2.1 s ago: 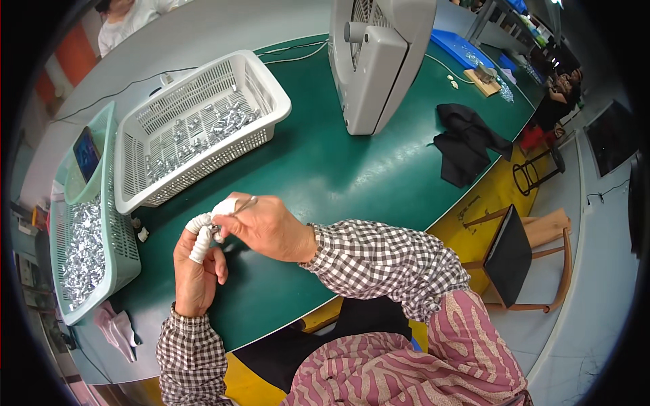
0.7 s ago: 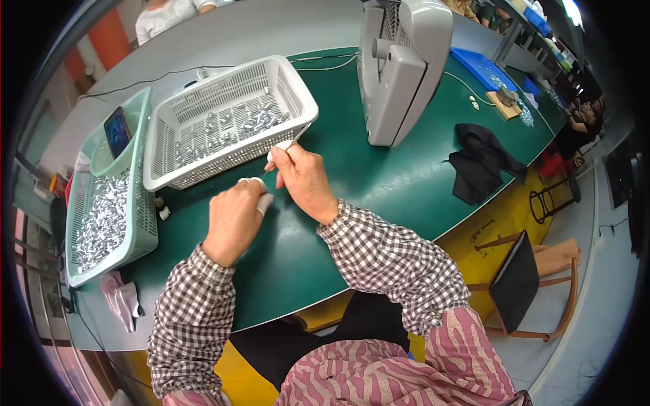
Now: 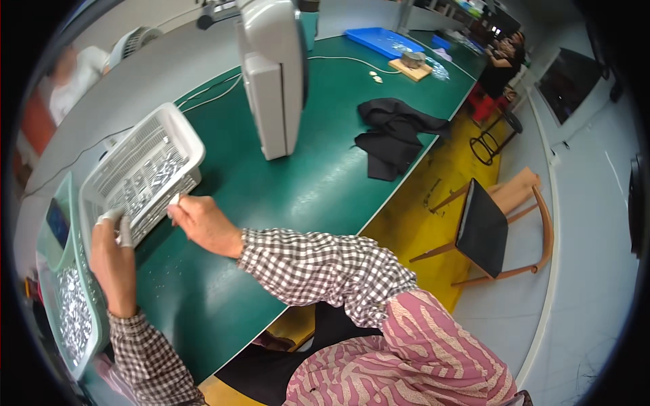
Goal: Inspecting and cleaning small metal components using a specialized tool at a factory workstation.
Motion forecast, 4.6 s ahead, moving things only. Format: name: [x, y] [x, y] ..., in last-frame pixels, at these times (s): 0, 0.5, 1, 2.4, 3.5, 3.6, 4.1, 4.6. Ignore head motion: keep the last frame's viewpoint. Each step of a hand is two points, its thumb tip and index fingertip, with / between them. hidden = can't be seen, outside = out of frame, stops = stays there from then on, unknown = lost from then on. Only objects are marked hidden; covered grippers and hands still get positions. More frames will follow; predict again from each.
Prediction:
thin metal pick tool with looped handle: [175, 204] [174, 198] [168, 203] [155, 224] [191, 267] stops
left hand: [124, 225]/[119, 216] [83, 250]/[75, 228] [64, 312]/[61, 297] [70, 324]/[62, 311] [148, 281]/[161, 268] [146, 278]/[160, 266] [151, 276]/[164, 267] [155, 277]/[163, 261]
right hand: [170, 209]/[177, 214] [165, 212]/[177, 218] [163, 219]/[175, 224] [152, 237]/[166, 238] [170, 277]/[171, 271] stops

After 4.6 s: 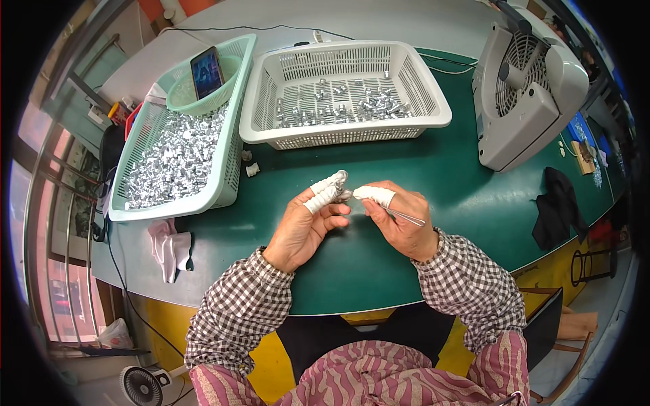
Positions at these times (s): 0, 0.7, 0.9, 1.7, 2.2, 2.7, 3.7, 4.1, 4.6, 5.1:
thin metal pick tool with looped handle: [389, 211] [391, 210] [392, 209] [394, 212] [389, 214] [372, 226] [357, 198] [341, 246] [349, 211] [335, 236]
small silver metal component: [340, 187] [346, 194] [347, 195] [345, 191] [344, 192] [337, 195] [319, 187] [326, 192] [305, 185] [315, 188]
left hand: [328, 188]/[342, 180] [333, 194]/[342, 182] [335, 195]/[344, 183] [334, 191]/[342, 180] [333, 192]/[342, 184] [321, 182]/[337, 182] [305, 178]/[326, 182] [314, 188]/[333, 193] [296, 179]/[316, 180] [305, 186]/[329, 183]
right hand: [365, 204]/[363, 195] [366, 204]/[367, 197] [366, 204]/[367, 197] [371, 203]/[368, 195] [367, 206]/[364, 197] [354, 213]/[359, 212] [333, 209]/[345, 212] [329, 222]/[348, 221] [337, 194]/[337, 207] [323, 217]/[337, 213]

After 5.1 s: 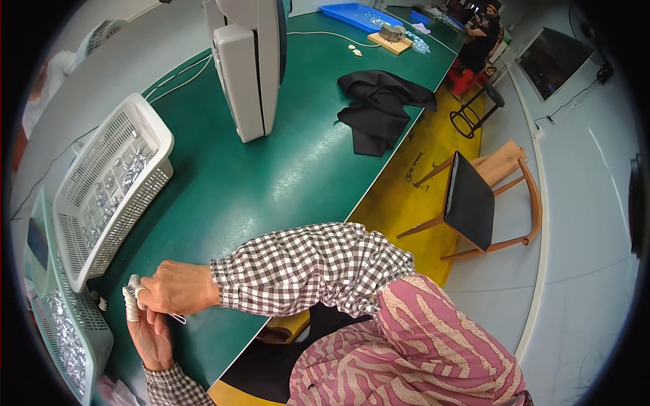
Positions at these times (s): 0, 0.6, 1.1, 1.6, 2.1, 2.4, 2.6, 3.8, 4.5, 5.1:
thin metal pick tool with looped handle: [173, 314] [176, 316] [175, 316] [150, 278] [162, 299] [170, 312] [174, 319] [172, 313] [153, 299] [173, 318]
right hand: [154, 307]/[158, 296] [154, 308]/[160, 296] [155, 308]/[160, 295] [140, 296]/[153, 301] [150, 306]/[152, 295] [143, 302]/[150, 295] [152, 301]/[159, 293] [150, 301]/[156, 294] [142, 303]/[150, 301] [153, 305]/[158, 296]

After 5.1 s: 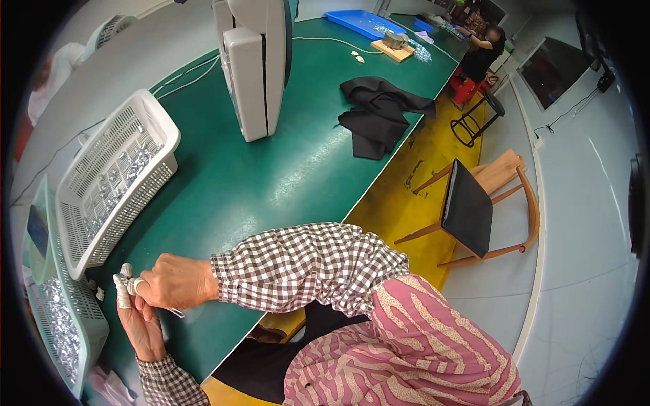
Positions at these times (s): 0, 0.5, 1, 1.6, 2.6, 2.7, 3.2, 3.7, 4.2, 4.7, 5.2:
thin metal pick tool with looped handle: [171, 310] [174, 309] [157, 286] [157, 278] [161, 260] [159, 262] [156, 252] [146, 220] [167, 179] [152, 200] [149, 195]
small silver metal component: [124, 280] [125, 279] [124, 279] [131, 278] [141, 270] [142, 269] [146, 269] [144, 268] hidden hidden hidden
left hand: [122, 292]/[130, 270] [117, 280]/[129, 266] [114, 282]/[127, 269] [120, 281]/[138, 269] [130, 274]/[140, 260] [132, 272]/[141, 259] [138, 276]/[147, 263] [135, 274]/[144, 263] [143, 250]/[136, 242] [162, 247]/[154, 245] [90, 222]/[84, 211]
right hand: [151, 296]/[156, 288] [156, 296]/[160, 288] [145, 292]/[153, 288] [138, 283]/[143, 280] [148, 273]/[146, 270] [146, 274]/[144, 269] [143, 266]/[144, 259] [138, 232]/[143, 245] [156, 191]/[161, 203] [146, 196]/[153, 204] [146, 199]/[153, 204]

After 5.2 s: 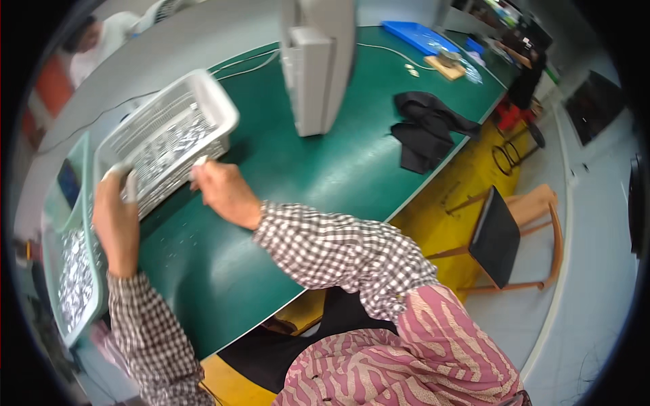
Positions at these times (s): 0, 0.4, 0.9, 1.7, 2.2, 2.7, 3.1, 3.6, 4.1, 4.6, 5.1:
thin metal pick tool with looped handle: [198, 170] [219, 167] [213, 170] [210, 197] [204, 229] [204, 229] [204, 227] [205, 231] [200, 256] [197, 278] [202, 276]
small silver metal component: hidden hidden hidden [164, 234] [175, 233] [179, 232] [181, 232] [167, 238] [160, 243] stops
left hand: [131, 184]/[127, 173] [100, 232]/[91, 221] [88, 272]/[86, 270] [155, 235]/[162, 223] [182, 239]/[178, 223] [185, 242]/[183, 226] [184, 241]/[183, 226] [158, 238]/[169, 228] [149, 240]/[172, 233] [150, 247]/[164, 230] [153, 250]/[170, 236]
right hand: [195, 173]/[200, 179] [209, 175]/[209, 188] [202, 178]/[205, 189] [191, 207]/[191, 204] [189, 236]/[186, 227] [188, 240]/[184, 228] [189, 235]/[184, 227] [190, 238]/[189, 243] [185, 258]/[191, 252] [176, 265]/[181, 259] [175, 267]/[182, 262]

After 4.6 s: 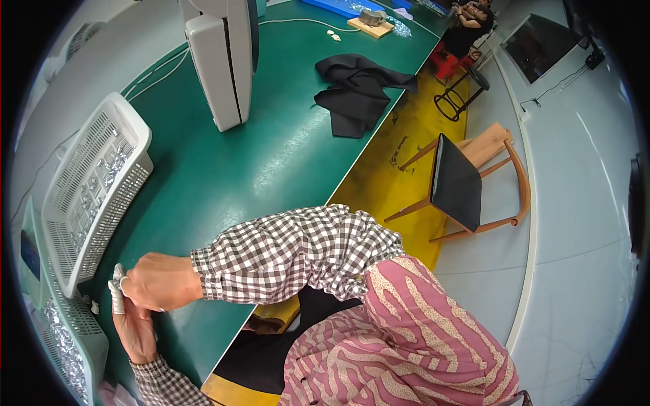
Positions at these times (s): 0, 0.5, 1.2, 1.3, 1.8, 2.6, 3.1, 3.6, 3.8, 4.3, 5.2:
thin metal pick tool with looped handle: [160, 309] [163, 305] [156, 287] [181, 301] [154, 271] [153, 279] [159, 286] [169, 288] [167, 289] [131, 237] [143, 267]
small silver metal component: [116, 283] [117, 286] [121, 283] [122, 282] [123, 281] [125, 278] [125, 278] [126, 276] [120, 277] [121, 267] [124, 276]
left hand: [111, 292]/[119, 269] [113, 295]/[123, 274] [113, 287]/[128, 273] [114, 286]/[128, 274] [113, 285]/[128, 272] [116, 283]/[130, 269] [116, 282]/[133, 268] [117, 280]/[134, 267] [116, 280]/[133, 266] [117, 277]/[125, 261] [114, 280]/[123, 265]
right hand: [137, 302]/[140, 294] [136, 304]/[141, 297] [139, 292]/[149, 293] [146, 289]/[153, 285] [140, 288]/[152, 289] [136, 287]/[146, 283] [142, 289]/[151, 283] [154, 286]/[159, 283] [148, 285]/[156, 281] [122, 244]/[128, 260] [133, 278]/[124, 273]

